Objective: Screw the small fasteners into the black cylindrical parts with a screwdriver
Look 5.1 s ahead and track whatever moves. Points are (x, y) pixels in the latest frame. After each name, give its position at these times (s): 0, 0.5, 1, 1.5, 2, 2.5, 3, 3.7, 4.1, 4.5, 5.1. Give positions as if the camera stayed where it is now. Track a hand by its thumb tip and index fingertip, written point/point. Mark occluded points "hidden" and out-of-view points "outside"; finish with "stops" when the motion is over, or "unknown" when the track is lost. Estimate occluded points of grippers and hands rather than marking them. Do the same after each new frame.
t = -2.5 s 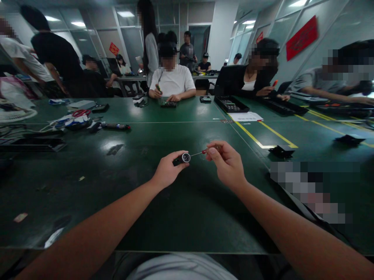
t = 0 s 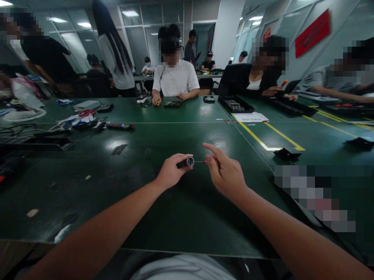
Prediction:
red-handled screwdriver: (206, 162) (207, 162) (206, 156) (206, 157) (211, 154) (210, 153) (208, 157) (207, 156) (206, 159) (211, 154) (210, 153)
right hand: (208, 157)/(202, 146) (211, 153)/(205, 152) (213, 150)/(208, 153) (212, 151)/(206, 154) (216, 144)/(214, 152) (218, 145)/(214, 149) (215, 149)/(210, 155) (212, 153)/(209, 149) (211, 154)/(207, 148) (218, 143)/(215, 151) (219, 145)/(214, 149)

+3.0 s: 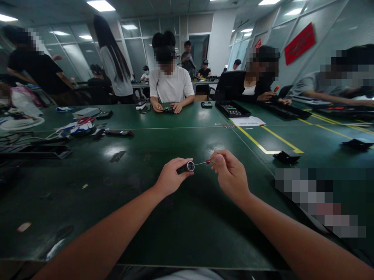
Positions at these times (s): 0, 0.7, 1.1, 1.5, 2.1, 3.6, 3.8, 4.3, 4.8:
right hand: (215, 154)/(210, 160) (213, 158)/(209, 154) (211, 159)/(207, 153) (217, 147)/(215, 155) (218, 150)/(214, 154) (213, 154)/(207, 157) (212, 157)/(209, 152) (212, 156)/(209, 154) (218, 148)/(215, 154)

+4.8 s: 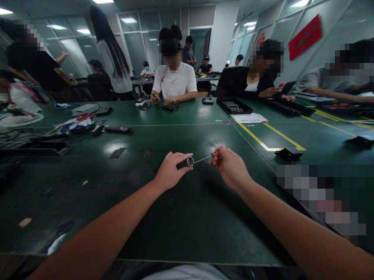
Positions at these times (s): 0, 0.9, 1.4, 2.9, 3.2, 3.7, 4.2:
right hand: (219, 144)/(216, 151) (219, 150)/(213, 148) (218, 150)/(212, 149) (219, 148)/(215, 150) (216, 151)/(212, 152) stops

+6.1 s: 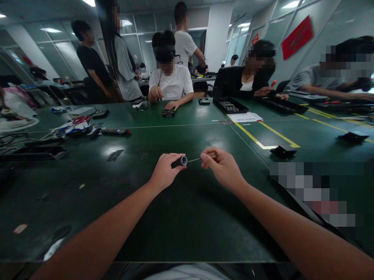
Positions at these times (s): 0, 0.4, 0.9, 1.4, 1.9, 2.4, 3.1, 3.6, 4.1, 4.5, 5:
right hand: (201, 155)/(201, 157) (203, 155)/(202, 157) (202, 155)/(201, 158) (204, 154)/(202, 157) (205, 153)/(204, 157) (209, 153)/(205, 154) (210, 148)/(208, 155) (212, 146)/(208, 151) (212, 147)/(208, 151) (209, 151)/(203, 154) (207, 154)/(203, 149)

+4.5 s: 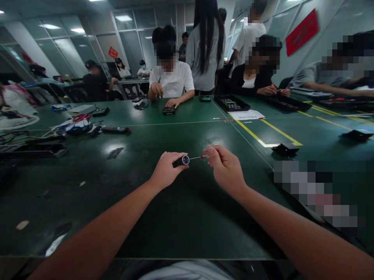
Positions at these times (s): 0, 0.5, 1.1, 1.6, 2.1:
red-handled screwdriver: (203, 156) (202, 156) (208, 151) (211, 145) (220, 138)
black cylinder with silver rim: (181, 161) (180, 161) (180, 159) (178, 156) (195, 160)
small round black insert: hidden hidden (192, 163) (192, 163) (200, 162)
left hand: (187, 165)/(188, 154) (186, 165)/(187, 154) (185, 162)/(187, 151) (182, 158)/(182, 146) (204, 165)/(203, 161)
right hand: (209, 149)/(203, 152) (207, 151)/(204, 147) (214, 142)/(212, 148) (221, 138)/(217, 140) (222, 139)/(218, 136)

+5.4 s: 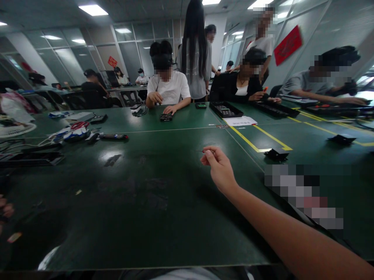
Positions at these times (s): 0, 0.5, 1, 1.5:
red-handled screwdriver: (205, 153) (203, 155) (203, 157) (201, 166)
black cylinder with silver rim: hidden hidden (86, 177) (177, 159)
right hand: (206, 151)/(203, 150) (205, 152)/(202, 151) (203, 154)/(201, 151) (200, 156)/(199, 159)

